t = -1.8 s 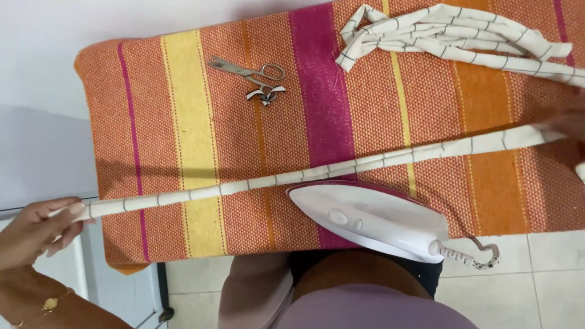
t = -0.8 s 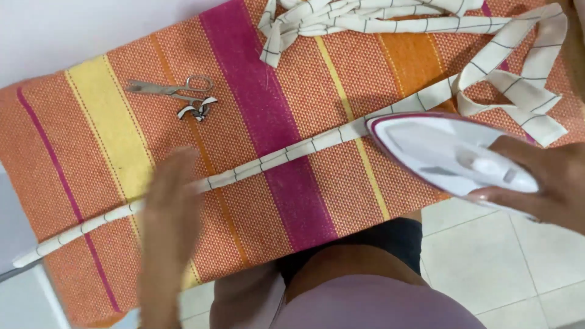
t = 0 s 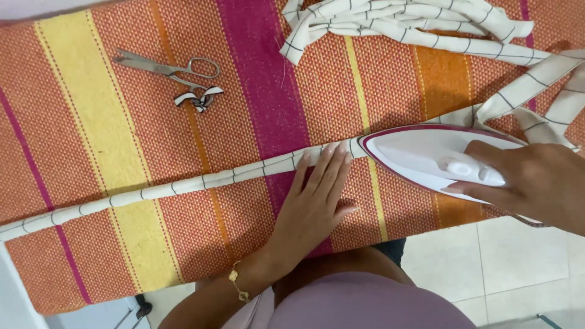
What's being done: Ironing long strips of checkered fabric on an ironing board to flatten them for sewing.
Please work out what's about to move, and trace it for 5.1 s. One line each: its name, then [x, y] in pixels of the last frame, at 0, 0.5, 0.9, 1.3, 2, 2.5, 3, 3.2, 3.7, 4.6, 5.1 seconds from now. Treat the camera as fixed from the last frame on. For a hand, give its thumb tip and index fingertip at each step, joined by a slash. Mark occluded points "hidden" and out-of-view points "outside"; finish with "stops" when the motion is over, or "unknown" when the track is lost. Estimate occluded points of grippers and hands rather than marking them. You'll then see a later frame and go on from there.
white and magenta iron: [448, 164] [441, 164] [425, 161] [420, 165] [424, 163] [406, 158] [398, 154] [401, 160] [398, 161] [392, 160] [378, 156]
long white checkered fabric strip: [324, 154] [318, 153] [316, 151] [314, 156] [315, 154] [308, 153] [304, 155] [301, 155] [293, 155] [282, 155] [275, 157]
left hand: [358, 205]/[350, 156] [353, 204]/[339, 151] [347, 199]/[330, 151] [336, 206]/[322, 163] [327, 202]/[305, 157] [323, 200]/[302, 158] [322, 201]/[300, 158] [322, 202]/[299, 158] [312, 200]/[287, 162] [294, 198]/[274, 161] [286, 196]/[273, 163]
right hand: [461, 190]/[464, 154] [458, 183]/[457, 151] [433, 184]/[441, 151] [427, 188]/[434, 156] [432, 189]/[441, 156] [411, 184]/[420, 148] [401, 179]/[410, 141] [403, 185]/[409, 147] [398, 188]/[409, 152] [387, 190]/[397, 152] [371, 187]/[376, 145]

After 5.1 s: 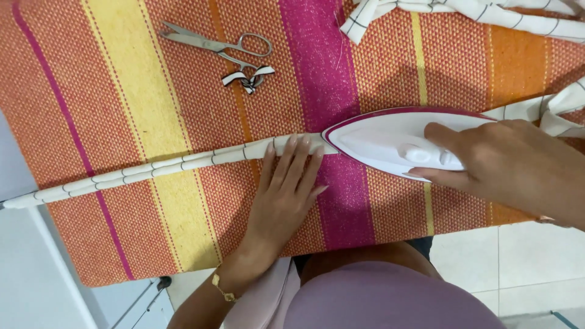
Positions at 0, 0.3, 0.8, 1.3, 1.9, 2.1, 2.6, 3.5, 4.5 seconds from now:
white and magenta iron: [411, 145] [411, 143] [402, 143] [395, 143] [394, 139] [399, 150] [434, 157] [394, 152] [370, 153]
long white checkered fabric strip: [322, 143] [318, 140] [313, 145] [310, 145] [311, 143] [308, 143] [319, 143] [296, 143] [273, 145]
left hand: [328, 184]/[320, 150] [324, 180]/[313, 146] [314, 174]/[303, 143] [308, 172]/[295, 141] [298, 171]/[291, 140] [300, 170]/[291, 142] [292, 167]/[289, 141] [271, 172]/[284, 142] [272, 172]/[262, 144]
right hand: [423, 179]/[431, 134] [423, 176]/[435, 138] [415, 178]/[423, 139] [404, 172]/[415, 130] [403, 172]/[417, 125] [405, 180]/[424, 139] [447, 186]/[457, 148] [404, 187]/[413, 142] [376, 187]/[390, 149]

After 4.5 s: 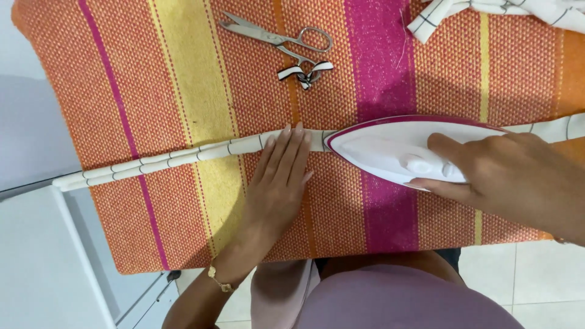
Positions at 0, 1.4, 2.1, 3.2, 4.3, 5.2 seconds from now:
white and magenta iron: [417, 154] [389, 152] [407, 156] [438, 156] [478, 146] [424, 151]
long white checkered fabric strip: [317, 141] [295, 136] [306, 137] [342, 143] [366, 146] [322, 150]
left hand: [313, 168]/[308, 139] [275, 159]/[286, 136] [286, 159]/[286, 136] [282, 166]/[282, 135] [310, 150]/[294, 155] [305, 155]/[292, 155]
right hand: [422, 189]/[439, 151] [398, 188]/[411, 145] [408, 194]/[433, 152] [430, 197]/[461, 155] [491, 177]/[505, 138] [432, 198]/[440, 156]

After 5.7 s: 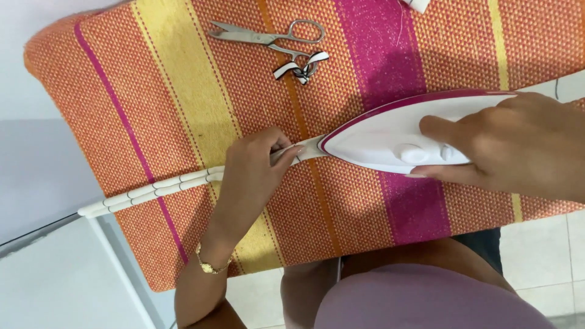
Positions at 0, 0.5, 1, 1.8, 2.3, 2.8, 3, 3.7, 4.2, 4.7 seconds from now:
white and magenta iron: [416, 134] [401, 136] [395, 136] [384, 133] [397, 120] [436, 187] [434, 197] [439, 199] [439, 199] [513, 182]
long white checkered fabric strip: [313, 148] [301, 150] [295, 151] [294, 154] [319, 146] [384, 132] [403, 126] [437, 107] [450, 110] [466, 117]
left hand: [305, 154]/[292, 155] [293, 154]/[287, 157] [287, 155]/[278, 158] [289, 158]/[275, 164] [288, 158]/[276, 164] [287, 159]/[274, 166] [284, 159]/[273, 165] [303, 154]/[299, 165] [203, 197]/[206, 199] [286, 178]/[273, 149]
right hand: [428, 180]/[434, 133] [412, 180]/[417, 133] [406, 179]/[412, 133] [393, 180]/[397, 134] [405, 161]/[415, 114] [418, 236]/[420, 186] [409, 258]/[427, 207] unknown

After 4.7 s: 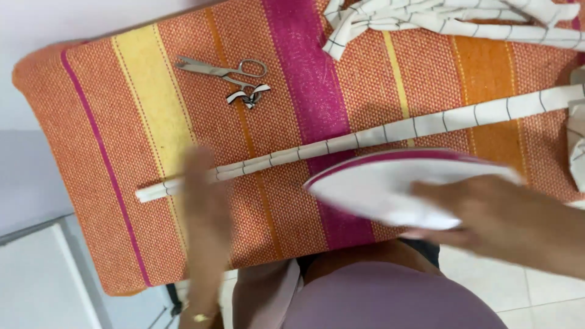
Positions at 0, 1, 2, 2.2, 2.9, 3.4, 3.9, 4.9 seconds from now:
white and magenta iron: [411, 189] [459, 146] [426, 149] [426, 151] [418, 149] [419, 148] [415, 149] [394, 147]
long white checkered fabric strip: [375, 136] [353, 138] [333, 140] [333, 141] [326, 140] [324, 142] [320, 141] [303, 146]
left hand: [225, 180]/[214, 155] [360, 197]/[344, 141] [353, 200]/[333, 142] [351, 199]/[330, 143] [343, 195]/[323, 142] [338, 198]/[313, 148] [333, 189]/[312, 142] [317, 191]/[290, 146]
right hand: [409, 237]/[411, 193] [483, 181]/[488, 156] [446, 171]/[453, 149] [445, 171]/[452, 149] [442, 170]/[447, 143] [440, 169]/[446, 147] [431, 177]/[441, 150] [413, 176]/[419, 141]

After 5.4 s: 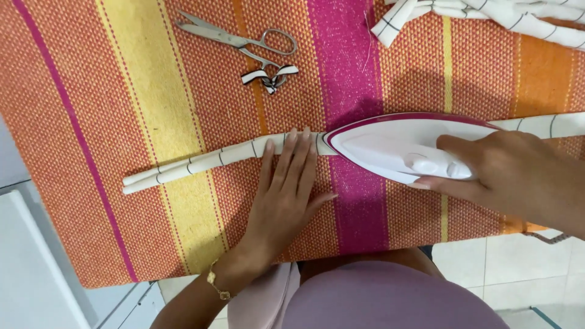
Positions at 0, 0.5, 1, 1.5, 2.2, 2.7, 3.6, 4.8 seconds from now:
white and magenta iron: [413, 151] [405, 145] [406, 145] [394, 150] [387, 145] [414, 169] [373, 149] [424, 163]
long white checkered fabric strip: [321, 143] [316, 144] [312, 140] [296, 138] [303, 142] [313, 141] [296, 140] [330, 143]
left hand: [341, 194]/[316, 142] [329, 197]/[309, 152] [322, 189]/[297, 139] [317, 183]/[291, 143] [309, 177]/[288, 145] [311, 176]/[286, 143] [308, 177]/[283, 131] [306, 178]/[283, 135]
right hand: [427, 188]/[442, 154] [419, 184]/[431, 145] [421, 183]/[434, 145] [405, 192]/[420, 155] [393, 176]/[416, 145] [430, 197]/[440, 167] [378, 183]/[393, 156] [431, 188]/[449, 161]

